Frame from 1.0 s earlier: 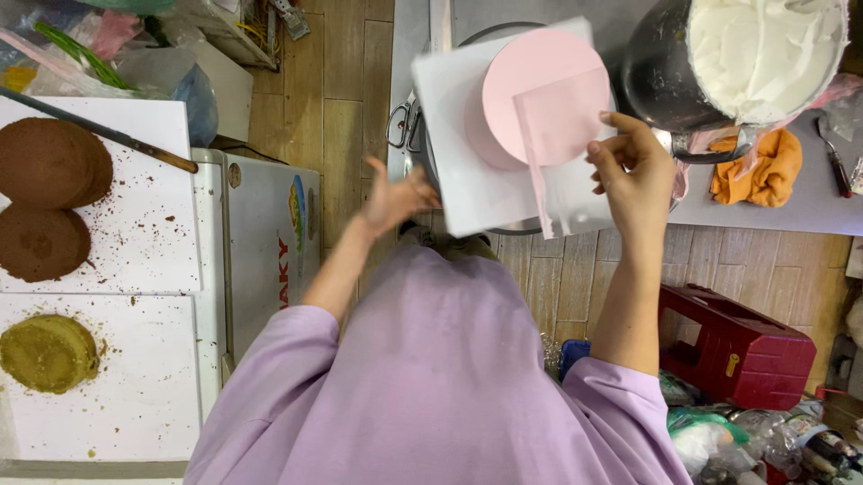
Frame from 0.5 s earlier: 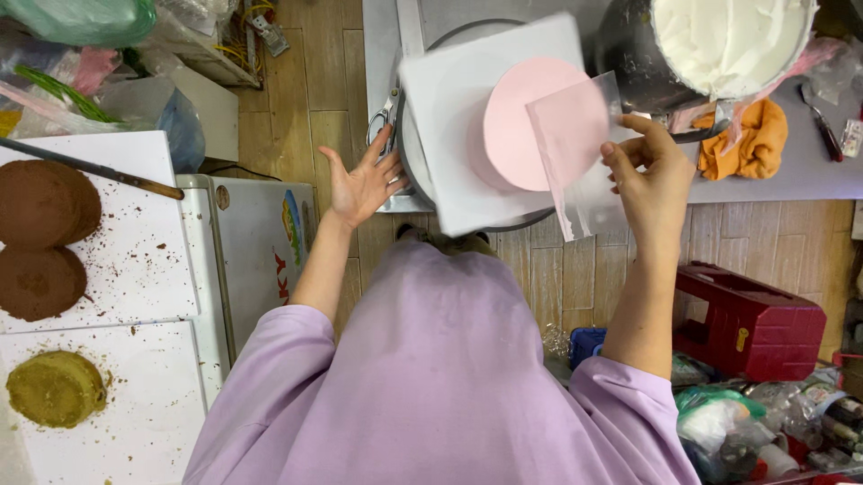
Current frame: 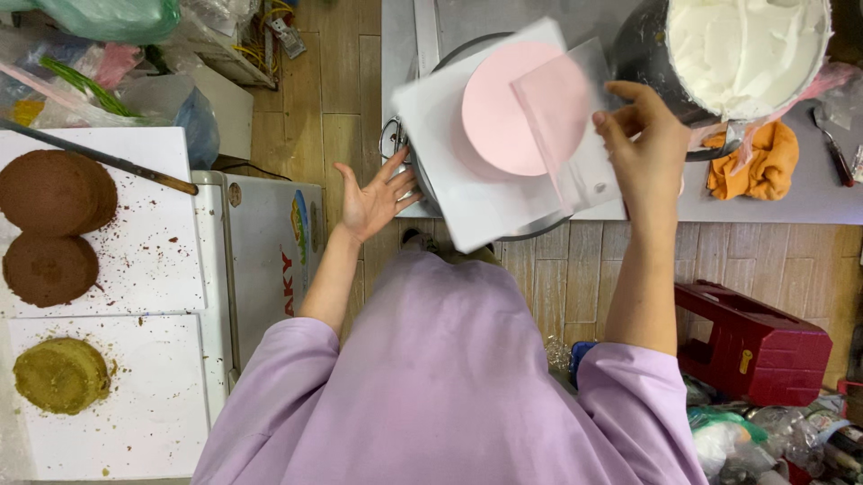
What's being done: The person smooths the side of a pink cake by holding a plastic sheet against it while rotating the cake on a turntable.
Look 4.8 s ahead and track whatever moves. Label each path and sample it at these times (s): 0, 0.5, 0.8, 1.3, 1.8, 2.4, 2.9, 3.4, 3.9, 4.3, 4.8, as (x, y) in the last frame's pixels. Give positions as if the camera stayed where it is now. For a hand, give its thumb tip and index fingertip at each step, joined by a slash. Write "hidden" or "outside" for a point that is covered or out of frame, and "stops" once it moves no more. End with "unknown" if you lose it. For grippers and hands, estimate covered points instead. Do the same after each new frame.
clear plastic sheet: (572, 124) (661, 127) (568, 156) (728, 133) (558, 150) (704, 86) (581, 92) (562, 155) (590, 152) (578, 137) (559, 155)
pink cake on square white board: (519, 115) (547, 126) (552, 137) (544, 136) (542, 133) (517, 145) (497, 138) (504, 144) (512, 110) (506, 98) (476, 115)
round metal turntable: (504, 136) (504, 134) (515, 137) (511, 135) (511, 134) (498, 144) (486, 151) (491, 145) (479, 127) (482, 135) (477, 126)
left hand: (332, 163)/(403, 150) (361, 176)/(433, 176) (368, 176)/(437, 171) (329, 159)/(406, 146) (363, 202)/(414, 175) (358, 227)/(400, 187) (385, 270)/(408, 218) (410, 270)/(444, 226) (374, 240)/(424, 226) (387, 239)/(438, 217) (379, 236)/(428, 228)
right hand: (595, 116)/(609, 89) (682, 117)/(699, 87) (585, 151)/(592, 122) (759, 139)/(776, 106) (584, 146)/(580, 109) (694, 135)/(742, 92) (577, 142)/(583, 126) (561, 199)/(566, 187) (577, 200)/(584, 189) (562, 189)/(569, 178) (552, 205)/(557, 194)

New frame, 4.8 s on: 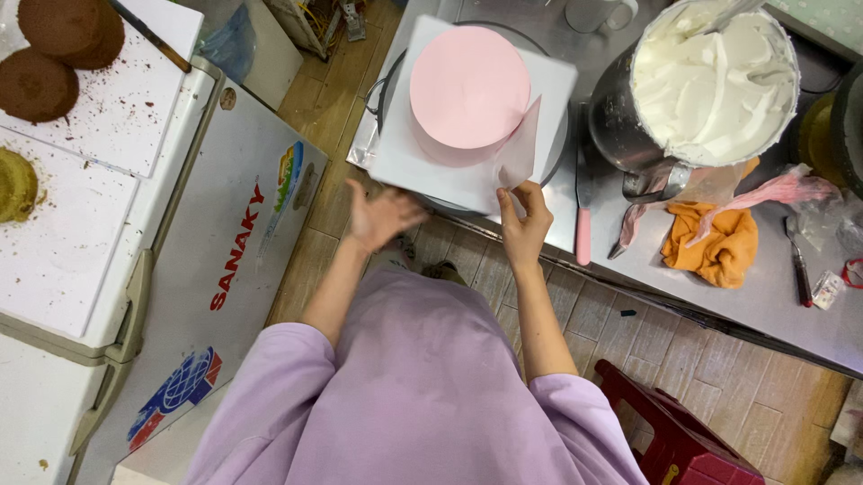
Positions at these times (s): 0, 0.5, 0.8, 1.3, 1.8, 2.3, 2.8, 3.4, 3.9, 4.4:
clear plastic sheet: (520, 145) (547, 151) (539, 133) (523, 156) (608, 222) (604, 280) (578, 360) (629, 370) (787, 428) (802, 459)
pink cake on square white board: (468, 97) (501, 96) (493, 80) (471, 107) (490, 88) (458, 94) (481, 107) stops
round metal turntable: (473, 120) (473, 117) (472, 124) (468, 119) (466, 122) (453, 129) (479, 141) stops
left hand: (350, 179)/(402, 200) (343, 171)/(402, 166) (382, 185)/(445, 199) (368, 196)/(431, 194) (326, 185)/(389, 167) (371, 191)/(391, 178) (386, 232)/(412, 209) (416, 309)/(428, 306) (634, 328)/(627, 314) (770, 330)/(779, 313)
right hand: (501, 191)/(509, 183) (523, 194)/(532, 189) (515, 179)/(525, 173) (505, 200)/(513, 195) (593, 251)/(599, 244) (593, 308)/(599, 301) (553, 377)/(576, 379) (628, 391)/(626, 377) (792, 448)/(822, 448) (800, 477)/(812, 476)

